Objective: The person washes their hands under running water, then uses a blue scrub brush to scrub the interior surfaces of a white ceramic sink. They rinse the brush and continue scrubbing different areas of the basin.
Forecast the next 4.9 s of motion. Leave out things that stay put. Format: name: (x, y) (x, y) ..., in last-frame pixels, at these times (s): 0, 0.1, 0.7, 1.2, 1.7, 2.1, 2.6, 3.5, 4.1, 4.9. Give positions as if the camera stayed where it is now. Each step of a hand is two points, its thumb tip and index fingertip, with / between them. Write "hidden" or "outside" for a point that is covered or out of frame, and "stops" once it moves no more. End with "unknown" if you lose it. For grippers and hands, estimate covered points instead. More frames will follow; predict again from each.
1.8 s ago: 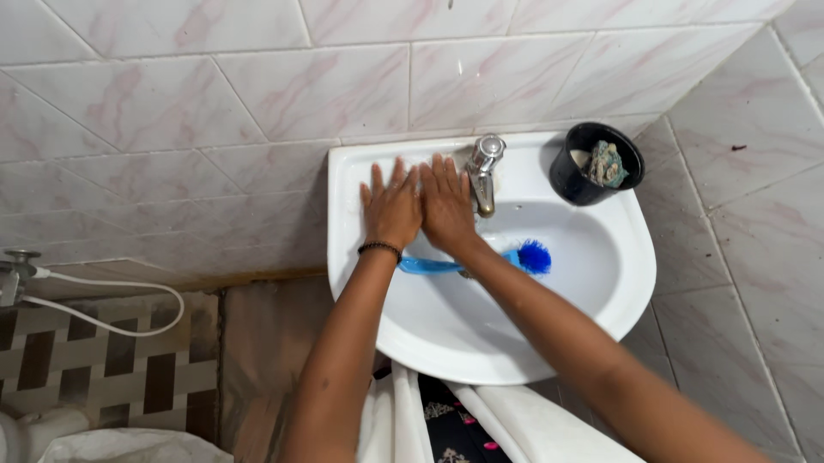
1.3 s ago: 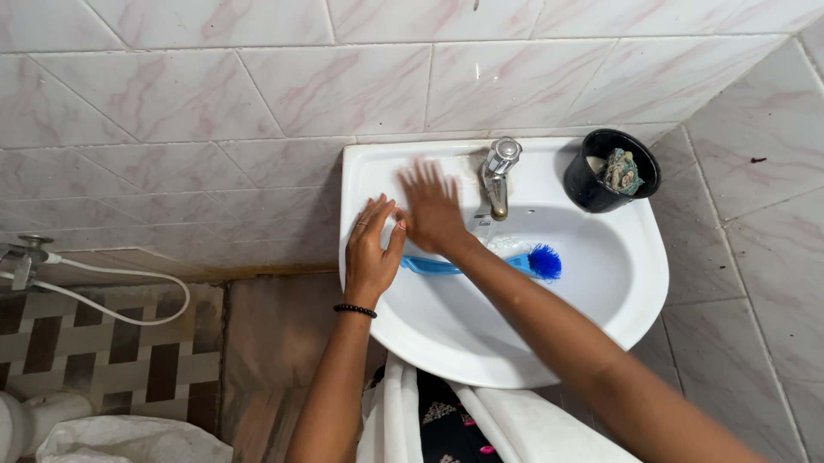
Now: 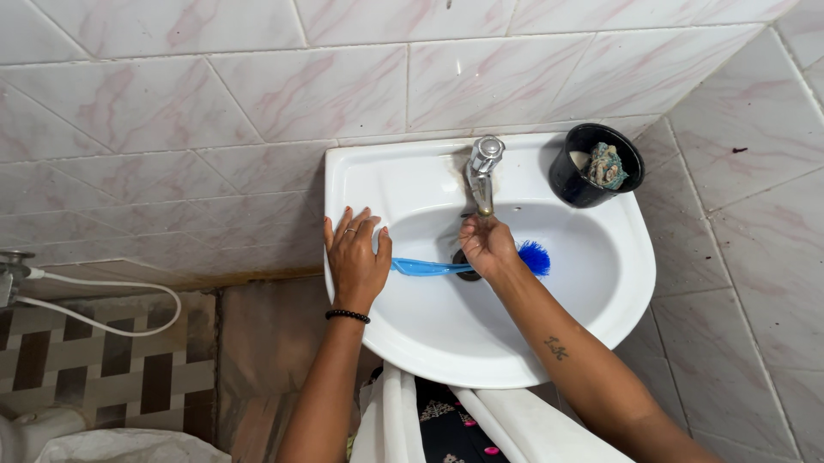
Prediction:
left hand: (383, 231)/(378, 222) (384, 232)/(380, 221) (387, 235)/(379, 221) (388, 235)/(381, 221) (412, 242)/(384, 202) (410, 235)/(385, 195) (410, 233)/(386, 194) (412, 229)/(394, 173) (462, 220)/(468, 218) (450, 219)/(462, 215)
right hand: (482, 216)/(476, 214) (477, 219)/(473, 220) (510, 84)/(492, 103) (498, 226)/(494, 224) (461, 211)/(457, 214) (580, 129)/(575, 125) (494, 214)/(481, 210) (413, 221)/(405, 228) (496, 220)/(484, 215) (486, 218)/(475, 217)

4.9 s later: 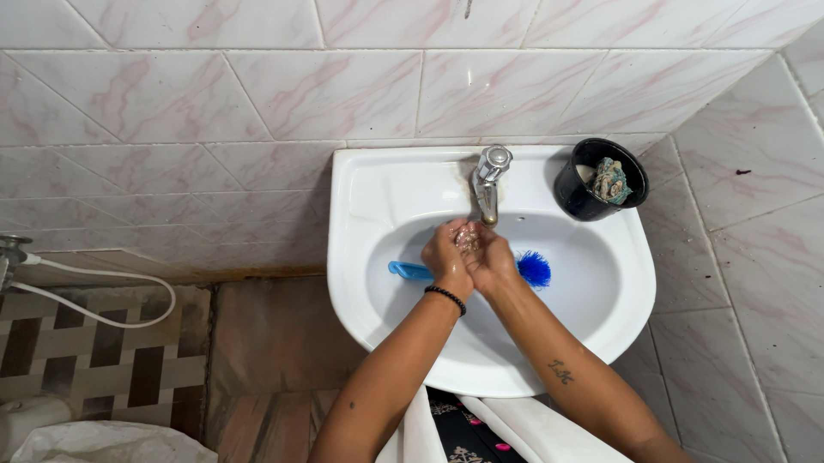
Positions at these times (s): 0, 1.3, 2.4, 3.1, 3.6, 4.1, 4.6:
left hand: (448, 225)/(460, 222) (452, 226)/(463, 223) (401, 178)/(419, 183) (351, 195)/(345, 185) (406, 212)/(371, 177) (425, 233)/(407, 184) (432, 229)/(442, 224)
right hand: (483, 227)/(473, 225) (492, 225)/(478, 225) (436, 176)/(432, 176) (360, 241)/(353, 194) (479, 239)/(469, 247) (497, 230)/(477, 226) (490, 227)/(483, 223)

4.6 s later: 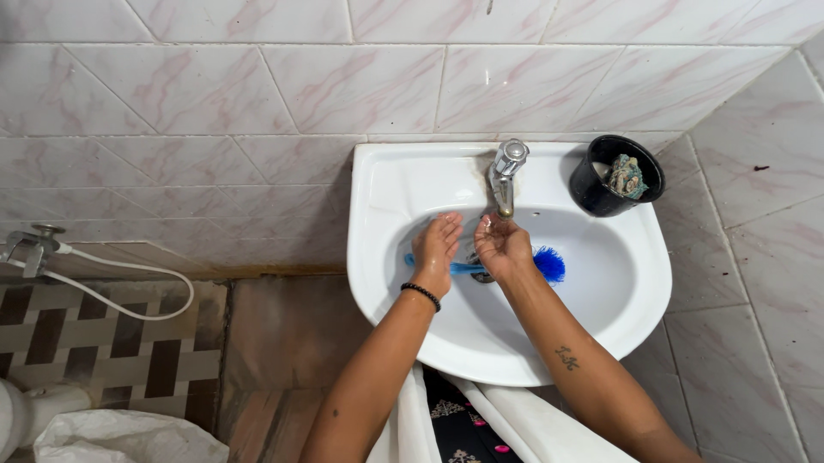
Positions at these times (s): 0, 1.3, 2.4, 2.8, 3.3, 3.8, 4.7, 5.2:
blue scrub brush: (483, 268) (483, 268) (479, 246) (483, 250) (475, 252) (445, 256) (430, 262) (440, 261)
left hand: (444, 219)/(454, 215) (447, 211)/(476, 210) (441, 256)/(441, 257) (456, 243)/(447, 265) (455, 248)/(440, 275) (418, 260)/(407, 282) (396, 270)/(399, 281) (408, 270)/(410, 282)
right hand: (502, 219)/(495, 215) (501, 217)/(491, 213) (483, 214)/(471, 221) (500, 218)/(486, 220) (492, 222)/(483, 224) (508, 213)/(491, 211) (486, 215)/(480, 213) (504, 218)/(499, 216)

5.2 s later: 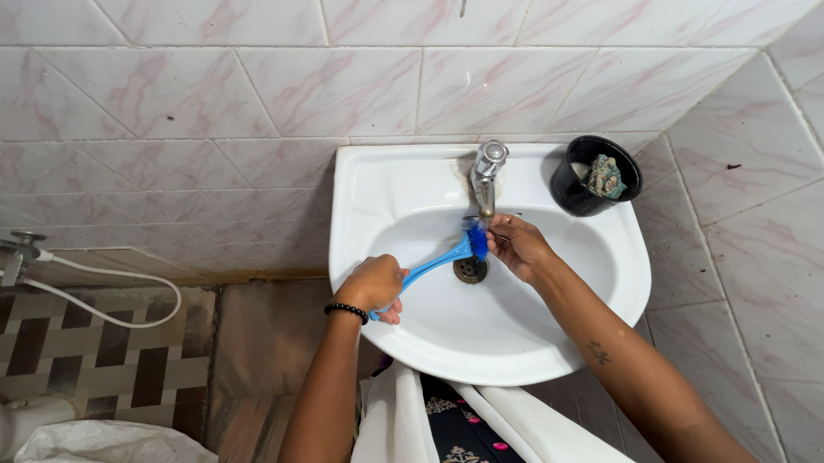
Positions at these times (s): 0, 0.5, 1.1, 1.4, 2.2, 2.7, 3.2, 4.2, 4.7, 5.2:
blue scrub brush: (429, 266) (401, 264) (394, 254) (393, 254) (409, 260) (457, 257) (455, 210) (431, 194) (421, 193) (442, 210)
left hand: (397, 276)/(400, 288) (392, 275)/(375, 276) (383, 271)/(370, 270) (383, 272)/(369, 268) (407, 282)/(394, 262) (451, 256)/(455, 237) (444, 197)/(452, 180) (405, 186)/(407, 173) (392, 190)/(395, 175) (411, 198)/(418, 183)
right hand: (493, 222)/(488, 221) (507, 201)/(502, 169) (481, 169)/(473, 139) (472, 160)/(490, 141) (469, 141)/(478, 138) (472, 253)/(458, 228) (439, 243)/(454, 233) (429, 205)/(438, 208) (413, 205)/(424, 210) (436, 222)/(447, 226)

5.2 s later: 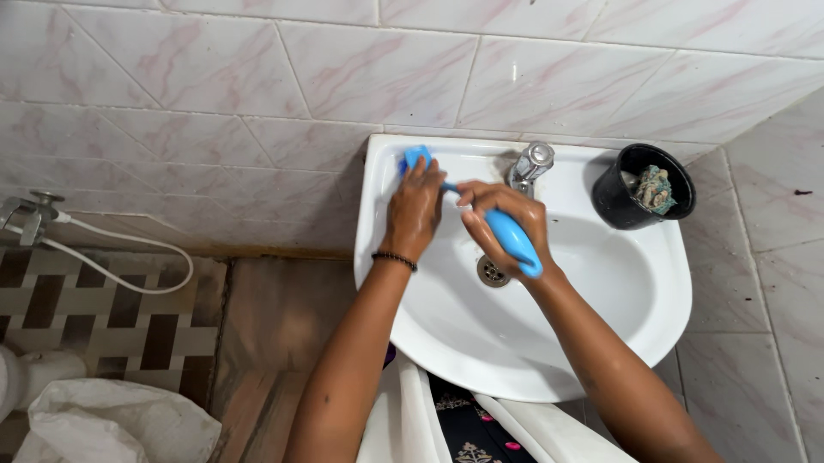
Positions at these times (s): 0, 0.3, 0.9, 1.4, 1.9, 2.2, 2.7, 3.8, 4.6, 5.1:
blue scrub brush: (466, 201) (467, 212) (507, 205) (459, 203) (438, 215) (448, 217) (445, 214) (468, 300) (475, 294) (506, 266)
left hand: (433, 186)/(442, 171) (438, 188)/(445, 172) (391, 204)/(382, 183) (386, 207)/(381, 180) (414, 211)/(412, 182) (417, 205)/(420, 185) (416, 201)/(417, 184) (425, 202)/(417, 186) (418, 207)/(415, 194) (419, 208)/(417, 199)
right hand: (461, 213)/(472, 219) (503, 231)/(472, 213) (526, 230)/(510, 202) (470, 227)/(453, 194) (451, 237)/(434, 206) (464, 242)/(447, 213) (465, 242)/(448, 212) (488, 320)/(467, 296) (479, 307)/(467, 288) (521, 282)/(494, 260)

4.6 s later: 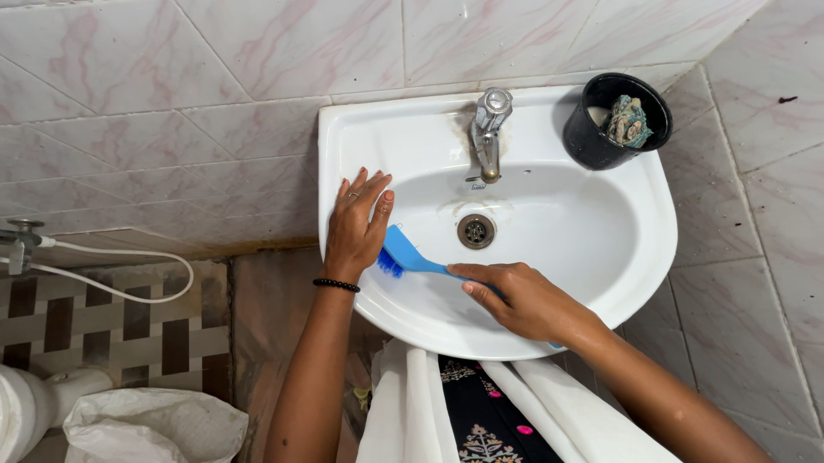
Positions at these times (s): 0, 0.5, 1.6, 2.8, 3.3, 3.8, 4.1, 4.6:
blue scrub brush: (463, 274) (497, 240) (563, 230) (583, 158) (581, 146) (660, 230) (582, 232) (640, 238)
right hand: (468, 287)/(455, 269) (515, 255)/(482, 236) (572, 247)/(554, 229) (584, 169)/(579, 143) (582, 153)/(577, 135) (656, 245)/(639, 217) (570, 241)/(551, 215) (631, 247)/(609, 224)

